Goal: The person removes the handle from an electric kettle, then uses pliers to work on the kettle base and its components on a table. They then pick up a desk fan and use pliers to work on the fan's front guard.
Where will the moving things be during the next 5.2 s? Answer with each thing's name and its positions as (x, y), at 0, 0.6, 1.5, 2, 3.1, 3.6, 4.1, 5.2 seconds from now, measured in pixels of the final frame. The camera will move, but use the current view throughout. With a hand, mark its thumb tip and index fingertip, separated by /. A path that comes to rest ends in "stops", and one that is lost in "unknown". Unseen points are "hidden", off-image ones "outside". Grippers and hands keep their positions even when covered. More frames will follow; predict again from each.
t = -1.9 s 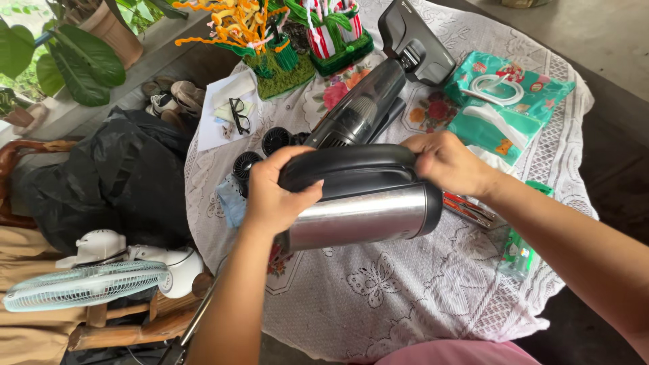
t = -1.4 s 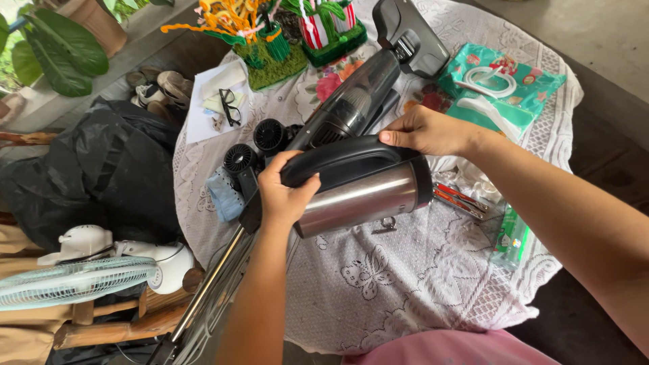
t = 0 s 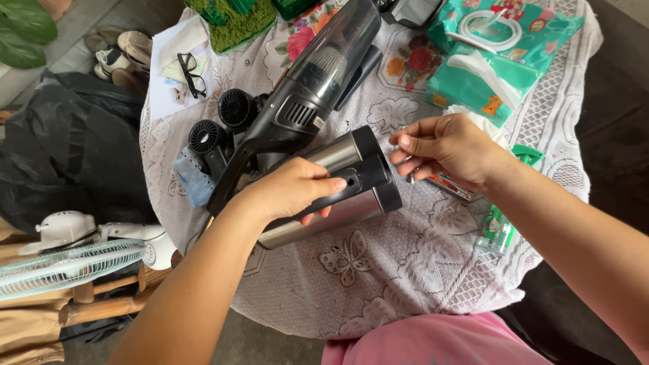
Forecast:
stainless steel electric kettle with black handle: (327, 191) (320, 184) (314, 194) stops
red and silver multi-tool pliers: (452, 187) (452, 187) (452, 187) (452, 187) (452, 187) (452, 187) (419, 174) (465, 114)
small metal screw: (391, 148) (375, 162) (353, 177) (352, 181) hidden hidden (348, 168) (345, 168)
left hand: (344, 184)/(334, 202) (337, 183)/(327, 208) (341, 178)/(335, 198) (340, 182)/(332, 201) (339, 177)/(334, 199) (339, 175)/(336, 197) (337, 166)/(333, 189) (334, 163)/(331, 188)
right hand: (405, 136)/(397, 141) (391, 164)/(380, 160) (365, 173)/(357, 166) (357, 176)/(360, 173) (356, 175)/(361, 176) (355, 176)/(356, 178) (412, 199)/(405, 194) (449, 142)/(483, 121)

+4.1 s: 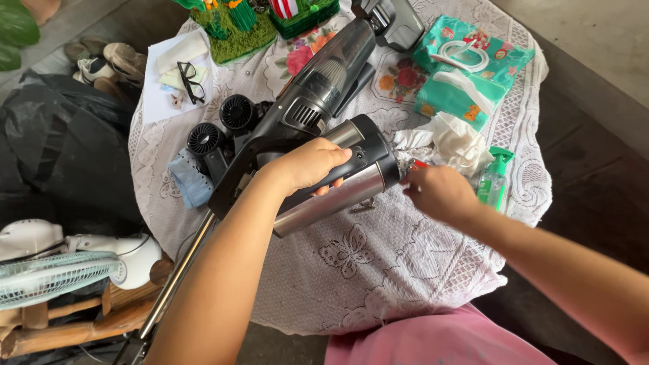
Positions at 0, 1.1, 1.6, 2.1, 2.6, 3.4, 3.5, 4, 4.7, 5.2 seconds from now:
red and silver multi-tool pliers: (417, 166) (467, 100) (393, 109) (376, 115) (359, 116) (352, 130) (349, 134) (349, 124) (351, 132) (351, 133)
left hand: (350, 152)/(346, 174) (348, 150)/(343, 174) (351, 149)/(348, 172) (351, 148)/(346, 173) (349, 149)/(343, 173) (354, 169)/(339, 173) (351, 181)/(332, 176) (343, 181)/(336, 171) (342, 173)/(331, 165) (344, 174)/(354, 140)
right hand: (412, 188)/(405, 184) (458, 117)/(483, 101) (390, 126)/(392, 91) (372, 131)/(374, 100) (344, 132)/(360, 102) (343, 127)/(367, 105) (341, 118)/(341, 95) (357, 131)/(346, 97) (373, 125)/(343, 93) (328, 137)/(347, 110)

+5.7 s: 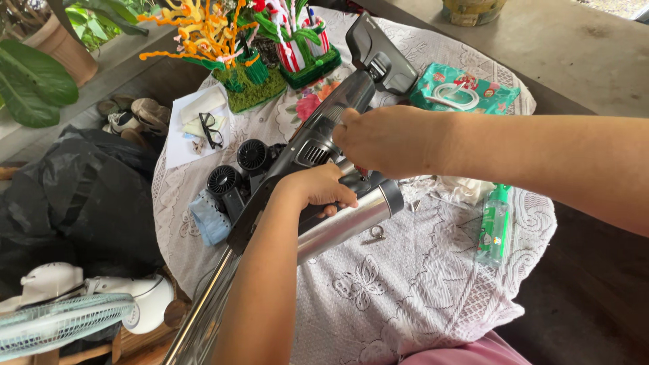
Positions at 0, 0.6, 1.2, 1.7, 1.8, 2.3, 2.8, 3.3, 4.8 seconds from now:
red and silver multi-tool pliers: (362, 169) hidden hidden (367, 158) (366, 157) (362, 156) hidden hidden (357, 156)
left hand: (355, 206)/(345, 200) (355, 204)/(356, 195) (355, 202)/(346, 197) (355, 196)/(345, 194) (352, 196)/(343, 194) (352, 193)/(341, 191) (354, 192)/(343, 190) (353, 192)/(341, 192) (347, 193)/(349, 179)
right hand: (375, 159)/(358, 141) (355, 168)/(363, 153) (374, 170)/(375, 153) (388, 169)/(374, 144) (386, 154)/(376, 140) (385, 158)/(364, 134) (365, 150)/(363, 138) (367, 168)/(360, 153) (362, 151)/(366, 140)

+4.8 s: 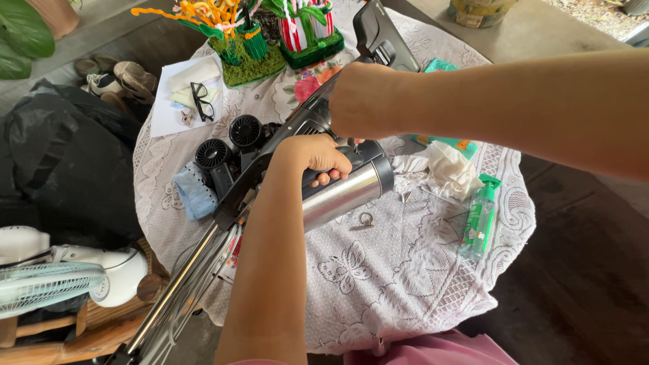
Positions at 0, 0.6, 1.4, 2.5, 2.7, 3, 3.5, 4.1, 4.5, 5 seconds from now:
red and silver multi-tool pliers: (356, 140) (363, 144) hidden hidden hidden hidden hidden hidden hidden (403, 140)
left hand: (341, 176)/(344, 163) (346, 183)/(336, 175) (342, 180)/(330, 176) (344, 179)/(333, 174) (345, 180)/(335, 173) (341, 177)/(333, 173) (327, 175)/(326, 161) (342, 176)/(330, 157) (344, 180)/(331, 159) (337, 178)/(332, 152)
right hand: (362, 136)/(367, 124) (358, 142)/(364, 133) (348, 139)/(348, 133) (371, 151)/(366, 133) (368, 149)/(370, 128) (370, 149)/(367, 120) (376, 142)/(382, 143) (373, 156)/(366, 137) (371, 159)/(370, 127) (371, 153)/(383, 146)

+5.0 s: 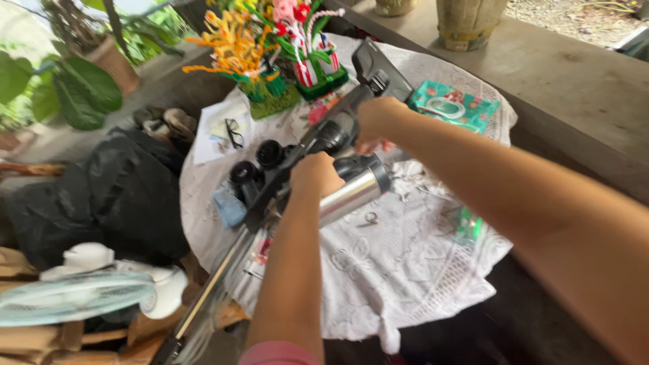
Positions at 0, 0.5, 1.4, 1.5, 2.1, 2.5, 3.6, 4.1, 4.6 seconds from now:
left hand: (337, 180)/(333, 161) (326, 180)/(326, 175) (341, 181)/(336, 175) (353, 190)/(338, 175) (350, 198)/(342, 183) (349, 199)/(343, 186) (347, 196)/(343, 193) (356, 202)/(341, 173) (358, 202)/(341, 174)
right hand: (360, 157)/(370, 151) (360, 159)/(361, 157) (370, 163)/(381, 154) (375, 157)/(379, 155) (393, 168)/(393, 170) (390, 171)/(391, 172) (391, 185)/(395, 180) (388, 182)/(390, 182) (373, 186)/(388, 181)

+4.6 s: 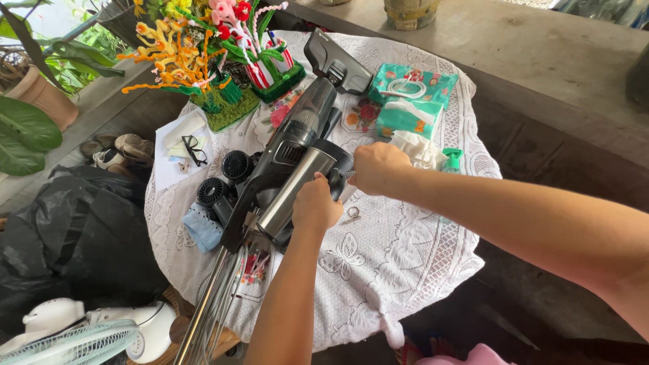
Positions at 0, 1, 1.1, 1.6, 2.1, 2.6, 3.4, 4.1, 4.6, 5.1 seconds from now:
red and silver multi-tool pliers: hidden (360, 175) (359, 176) (364, 178) (368, 180) (373, 182) (359, 175) (353, 176) (350, 177) (368, 177)
left hand: (338, 201)/(315, 175) (333, 200)/(318, 181) (334, 201)/(317, 179) (333, 200)/(323, 194) (337, 202)/(314, 173) (339, 202)/(315, 173) (333, 200)/(322, 189) (332, 197)/(319, 183) (336, 200)/(317, 174) (332, 203)/(315, 176)
right hand: (351, 182)/(365, 174) (374, 176)/(357, 172) (374, 174)/(356, 172) (366, 179)/(363, 173) (355, 185)/(366, 173) (351, 173)/(361, 193) (379, 170)/(353, 163) (365, 182)/(366, 177) (355, 185)/(366, 176) (364, 186)/(372, 182)

